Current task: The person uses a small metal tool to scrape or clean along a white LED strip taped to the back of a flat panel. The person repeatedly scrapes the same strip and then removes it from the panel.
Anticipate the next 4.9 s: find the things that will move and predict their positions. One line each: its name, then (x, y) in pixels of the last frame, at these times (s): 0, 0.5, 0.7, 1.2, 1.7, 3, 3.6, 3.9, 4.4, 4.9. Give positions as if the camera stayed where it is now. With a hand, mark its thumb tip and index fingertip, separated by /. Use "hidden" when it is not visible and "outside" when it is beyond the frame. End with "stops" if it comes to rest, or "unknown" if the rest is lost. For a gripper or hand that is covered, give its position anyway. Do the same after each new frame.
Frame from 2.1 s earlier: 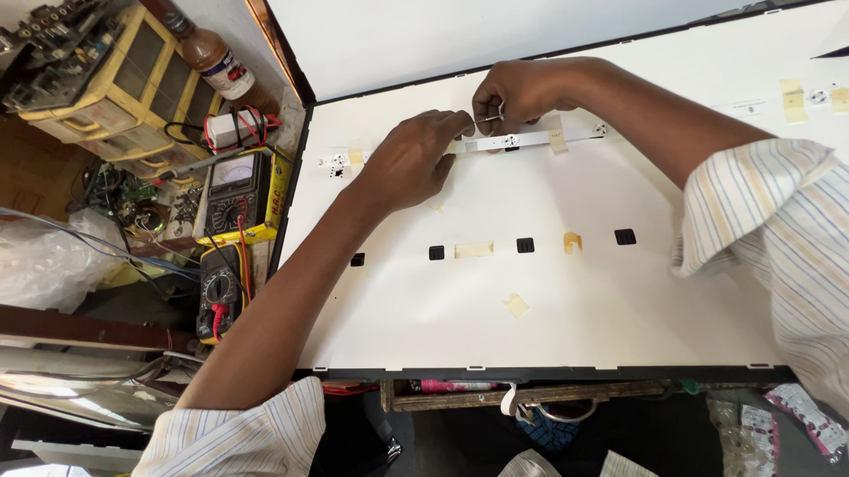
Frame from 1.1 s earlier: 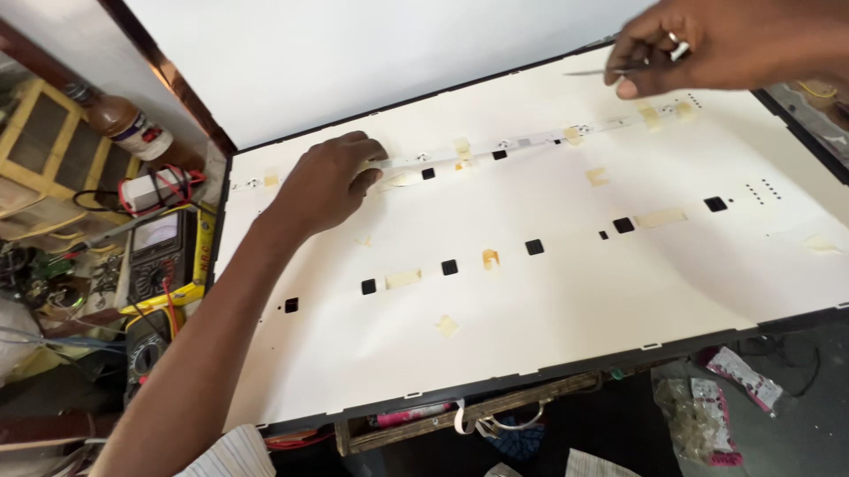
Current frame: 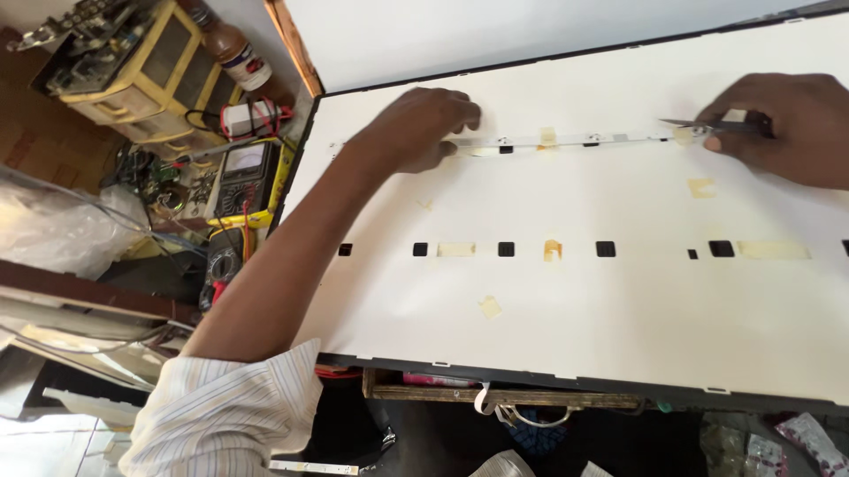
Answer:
white LED strip with tape pieces: (568, 139) (564, 131) (557, 128) (556, 137) (554, 137) (540, 132) stops
small metal blade tool: (716, 126) (814, 87) (784, 99) (745, 112) (759, 208) (749, 141) (747, 128) stops
left hand: (449, 149)/(465, 130) (451, 149)/(471, 124) (438, 138)/(482, 114) (526, 166)/(553, 117) (509, 152)/(544, 116) (634, 127)/(625, 117) (632, 118)/(619, 116) (631, 119)/(619, 114) (634, 116)/(625, 105) (635, 114)/(624, 107)
right hand: (707, 147)/(710, 126) (802, 114)/(803, 81) (768, 137)/(774, 96) (736, 143)/(739, 111) (762, 219)/(736, 197) (771, 162)/(754, 139) (766, 153)/(760, 139) (774, 154)/(758, 130) (753, 149)/(745, 127) (760, 144)/(750, 124)

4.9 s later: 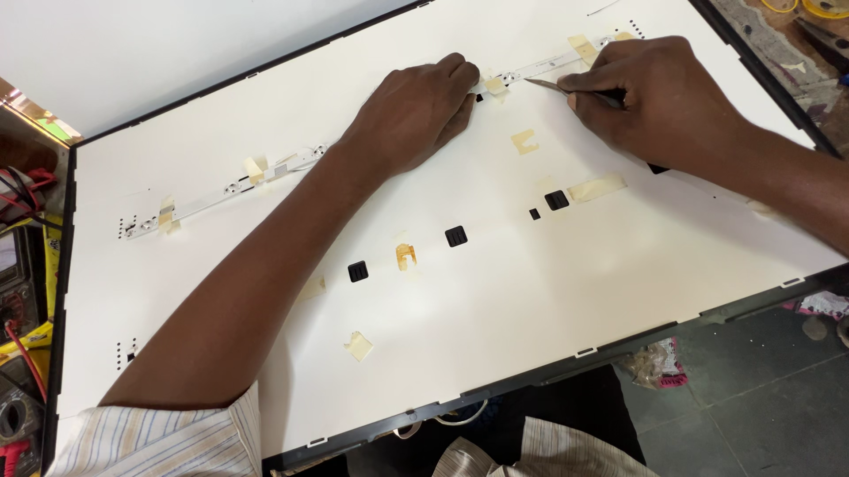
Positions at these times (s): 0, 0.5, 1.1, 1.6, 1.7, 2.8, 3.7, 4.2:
small metal blade tool: (568, 87) (567, 88) (564, 88) (565, 85) (567, 86) (583, 83) (596, 78) (605, 74)
right hand: (579, 102)/(565, 86) (574, 101)/(560, 84) (569, 102)/(557, 83) (575, 99)/(561, 81) (576, 99)/(564, 83) (591, 97)/(589, 83) (610, 94)/(608, 79) (619, 87)/(623, 76)

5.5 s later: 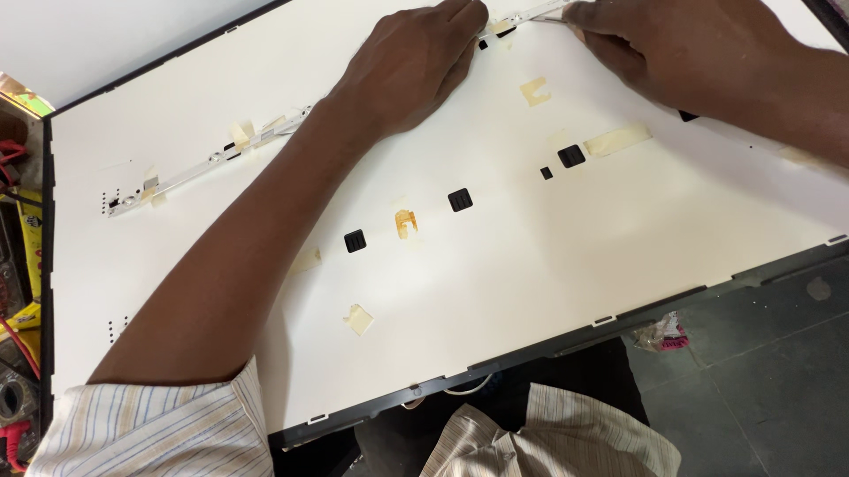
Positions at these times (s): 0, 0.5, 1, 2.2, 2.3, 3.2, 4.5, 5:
white LED strip with tape pieces: (377, 81) (379, 80) (378, 81) (371, 92) (369, 86) (353, 83) stops
small metal blade tool: (565, 20) (560, 18) hidden outside outside outside outside outside
left hand: (471, 46)/(461, 34) (470, 46)/(462, 34) (470, 47)/(462, 34) (467, 56)/(462, 35) (467, 54)/(457, 36) (471, 39)/(448, 33) stops
right hand: (590, 42)/(581, 24) (604, 33)/outside unknown

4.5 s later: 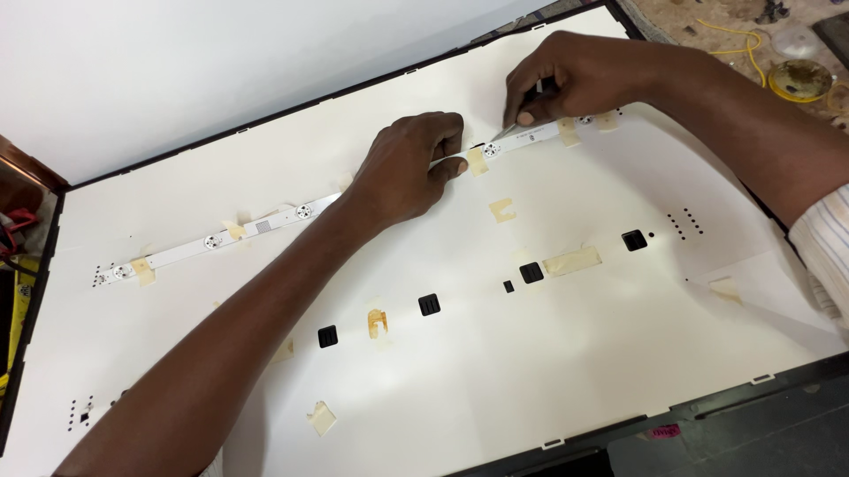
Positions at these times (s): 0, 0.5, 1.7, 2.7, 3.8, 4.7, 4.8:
small metal blade tool: (515, 122) (518, 123) (518, 118) (527, 116) (537, 107) (531, 116) (531, 116)
right hand: (519, 130)/(512, 122) (526, 126)/(518, 121) (524, 123)/(511, 119) (540, 112)/(525, 108) (546, 102)/(534, 99) (542, 109)/(526, 107) (543, 110)/(526, 106)

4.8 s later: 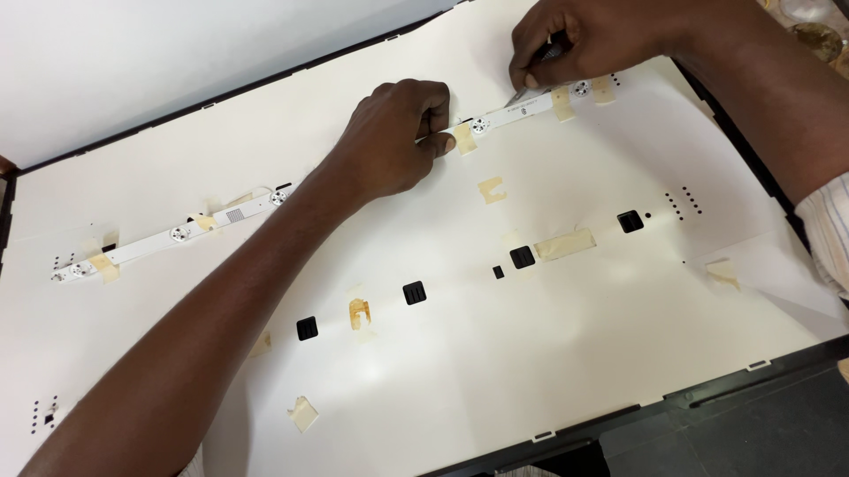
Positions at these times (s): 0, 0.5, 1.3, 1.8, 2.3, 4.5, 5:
small metal blade tool: (524, 90) (522, 90) (524, 90) (527, 94) (532, 65) (475, 105) (469, 115)
right hand: (536, 84)/(519, 80) (530, 88)/(515, 87) (526, 99)/(529, 96) (530, 101)/(540, 94) (537, 68)/(532, 65) (521, 126)/(504, 103) (491, 135)/(520, 132)

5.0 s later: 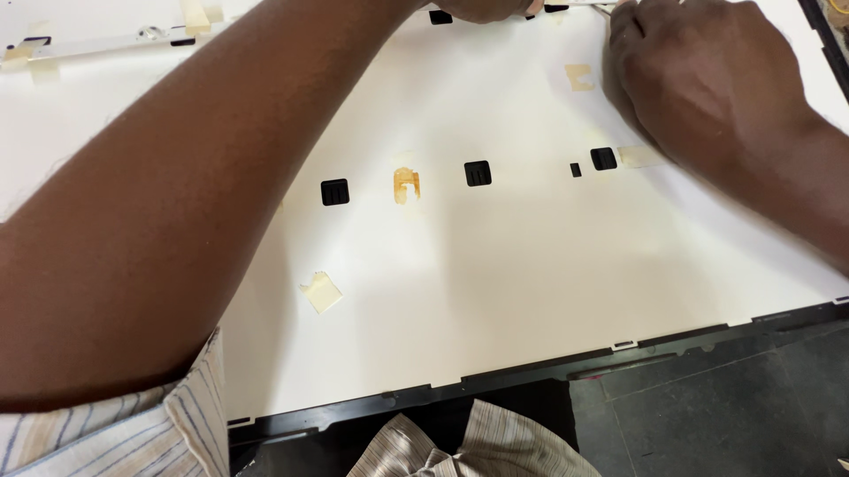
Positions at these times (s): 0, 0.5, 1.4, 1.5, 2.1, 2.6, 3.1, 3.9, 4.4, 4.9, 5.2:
white LED strip with tape pieces: hidden hidden (405, 44) (405, 45) (412, 53) (419, 49) (501, 15) (726, 76) hidden outside outside
small metal blade tool: (605, 9) (637, 1) outside outside (713, 8) outside outside hidden hidden hidden hidden
right hand: (627, 43)/(659, 50) (671, 48)/(686, 42) (690, 20)/outside (691, 29)/(692, 2) (692, 39)/(691, 15) (720, 30)/(732, 8) outside (751, 227)/(760, 194) (482, 379)/(478, 355) outside outside

